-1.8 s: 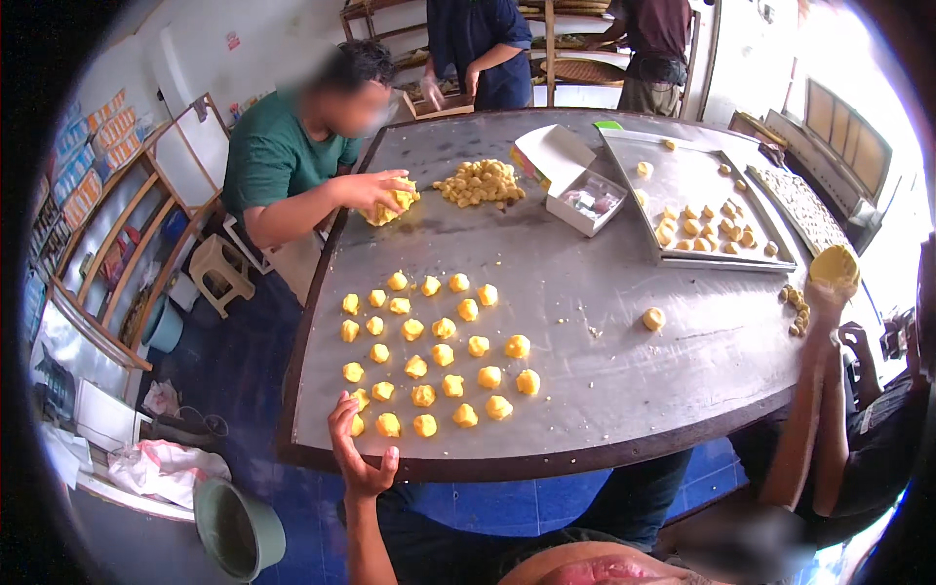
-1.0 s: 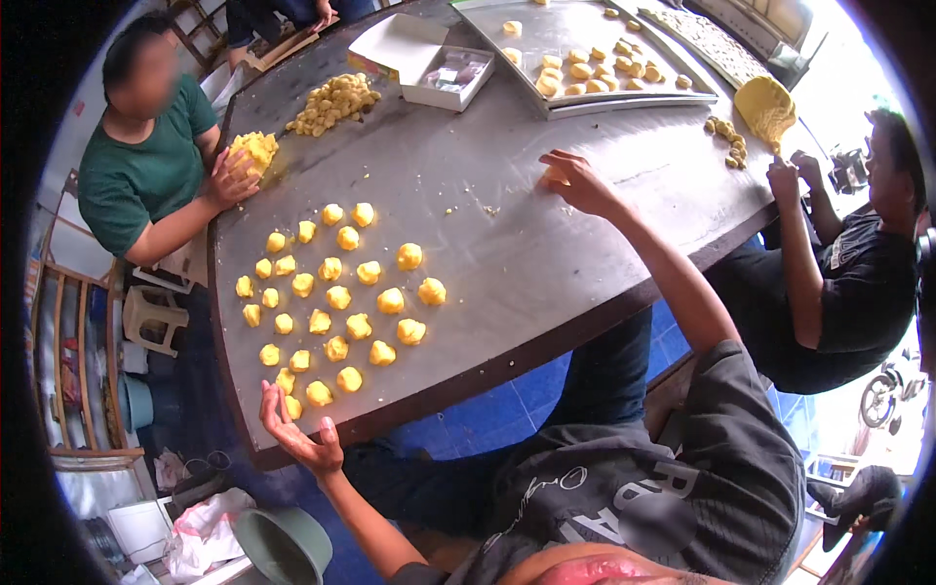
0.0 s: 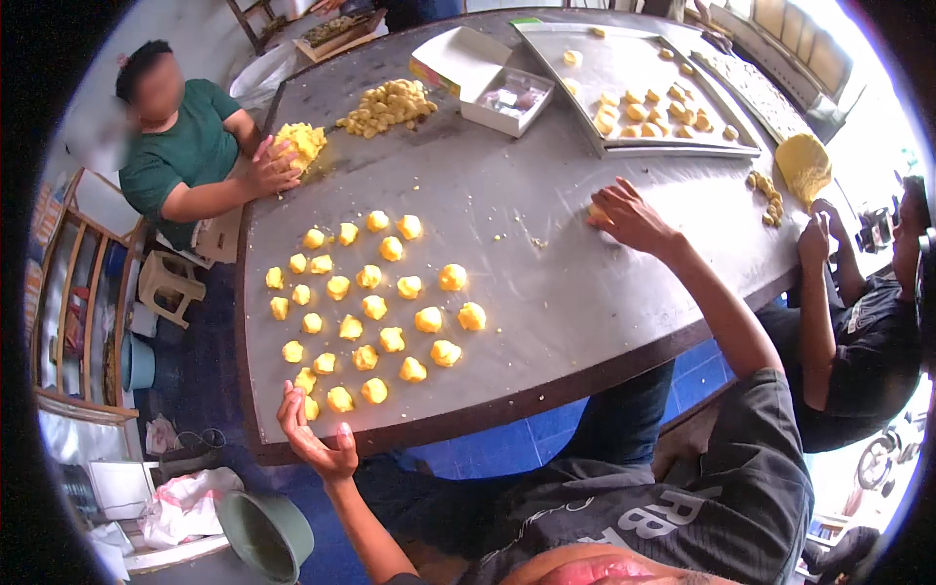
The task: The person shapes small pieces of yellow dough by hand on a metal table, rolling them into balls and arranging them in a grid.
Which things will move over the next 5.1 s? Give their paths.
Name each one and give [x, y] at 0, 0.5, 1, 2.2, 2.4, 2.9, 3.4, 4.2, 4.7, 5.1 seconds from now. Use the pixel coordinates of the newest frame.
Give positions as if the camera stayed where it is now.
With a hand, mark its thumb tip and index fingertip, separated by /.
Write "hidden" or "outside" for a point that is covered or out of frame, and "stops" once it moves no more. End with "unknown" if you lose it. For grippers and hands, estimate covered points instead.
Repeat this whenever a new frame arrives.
smooth pale yellow dough ball: [597, 214] [606, 211] [606, 211] [606, 211] [606, 211] [592, 216] [592, 261] [586, 266] stops
left hand: [342, 425]/[296, 397] [340, 425]/[292, 394] [372, 400]/[324, 368] [335, 396]/[288, 377] [330, 410]/[284, 390] [338, 408]/[292, 384] [340, 406]/[297, 381] stops
right hand: [591, 226]/[596, 204] [843, 237]/[865, 240] [894, 328]/[902, 346] [652, 214]/[667, 176] [583, 222]/[583, 180] [586, 227]/[582, 183] [599, 280]/[576, 242] [575, 290]/[571, 247] [575, 286]/[571, 231] [576, 284]/[575, 223]

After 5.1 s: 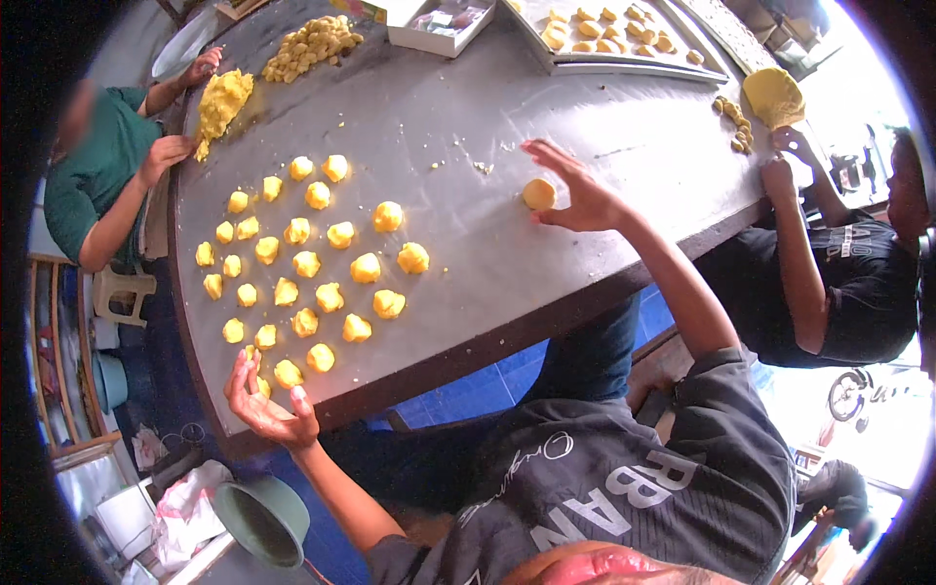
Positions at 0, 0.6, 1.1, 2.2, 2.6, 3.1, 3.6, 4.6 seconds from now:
smooth pale yellow dough ball: [538, 195] [540, 197] [593, 147] outside hidden hidden hidden hidden
lumpy yellow filling ball: [335, 167] [335, 167] [335, 167] [335, 167] [335, 167] [335, 167] [357, 151] [357, 146]
left hand: [294, 389]/[245, 370] [295, 393]/[244, 373] [297, 392]/[250, 368] [291, 408]/[233, 381] [293, 416]/[231, 397] [271, 393]/[227, 380] [274, 402]/[230, 385] [295, 402]/[261, 383]
right hand: [531, 211]/[525, 143] [539, 213]/[524, 184] [603, 137]/[584, 138] outside outside [348, 170]/[322, 140] [373, 163]/[365, 155] [316, 36]/[323, 33]

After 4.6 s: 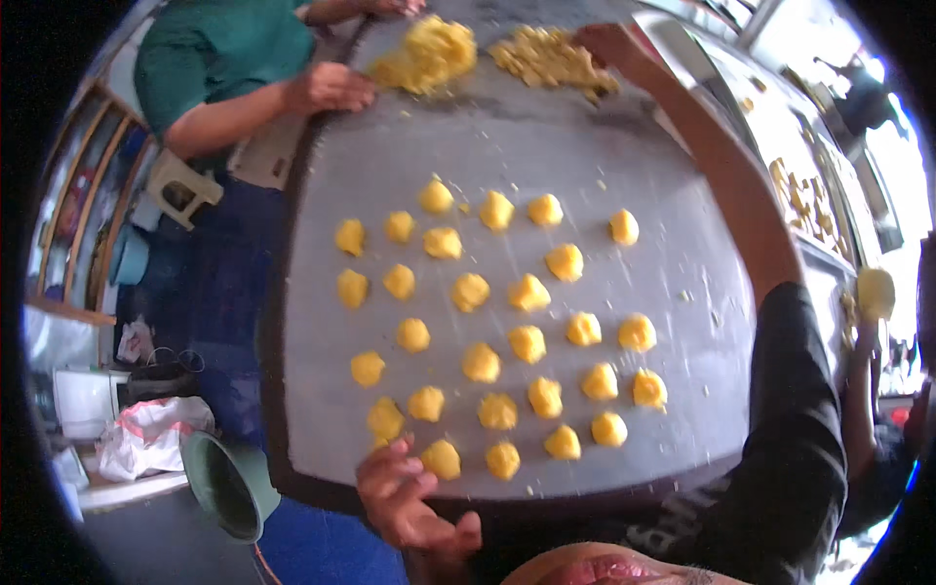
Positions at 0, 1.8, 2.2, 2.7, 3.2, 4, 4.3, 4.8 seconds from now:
left hand: [478, 514]/[424, 479] [424, 514]/[365, 460] [425, 515]/[368, 466] [425, 512]/[367, 463] [428, 516]/[372, 468] [423, 511]/[375, 459] [425, 510]/[378, 460] [432, 507]/[389, 466]
right hand: [566, 55]/[569, 55] [685, 325]/[708, 272] [684, 321]/[707, 266] [700, 310]/[727, 261] [705, 309]/[731, 260] [716, 351]/[710, 343] [718, 352]/[715, 326] [724, 359]/[730, 320]

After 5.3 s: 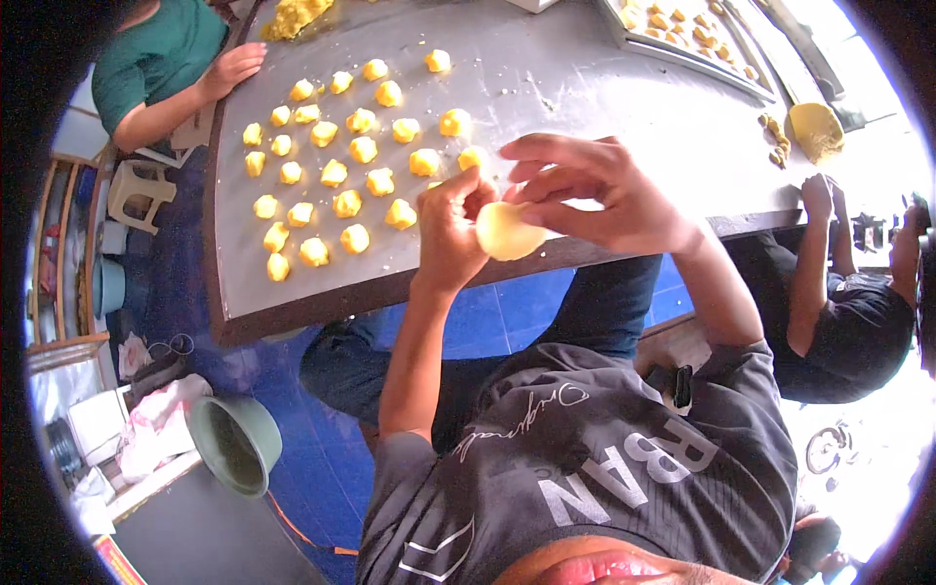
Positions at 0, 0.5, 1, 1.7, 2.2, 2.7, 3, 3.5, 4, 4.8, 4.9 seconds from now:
lumpy yellow filling ball: [437, 61] [437, 61] [447, 57] [442, 111] [444, 122] [451, 126] [449, 127] [455, 127] [453, 126] [445, 129] [444, 129]
small pale dough wrapper piece: [507, 230] [471, 219] [404, 161] [440, 122] [445, 130] [449, 132] [448, 134] [453, 134] [451, 134] [445, 137] [444, 136]
left hand: [511, 195]/[490, 205] [496, 199]/[482, 199] [433, 155]/[398, 138] [481, 111]/[463, 120] [479, 123]/[453, 120] stops
right hand: [531, 212]/[498, 149] [480, 212]/[445, 180] [429, 74]/[437, 49] [442, 124]/[454, 58] [441, 138]/[444, 84] [446, 116]/[434, 115] [445, 123]/[431, 118] [439, 133]/[436, 120] [455, 130]/[432, 104] [450, 124]/[432, 116] [452, 120]/[432, 112]

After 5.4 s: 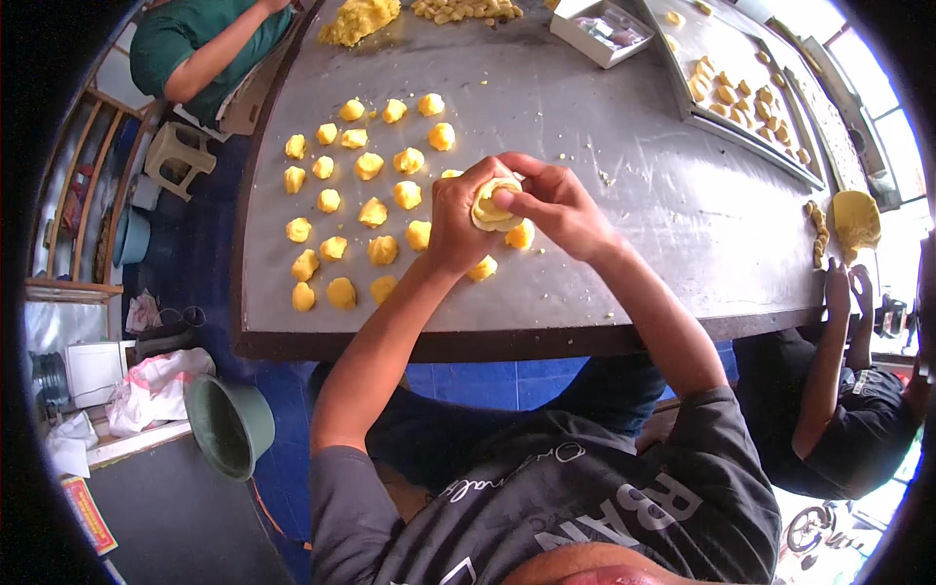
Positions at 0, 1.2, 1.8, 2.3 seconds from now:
right hand: [504, 199]/[484, 172] [495, 233]/[505, 142] [496, 213]/[519, 138] [496, 202]/[521, 136]

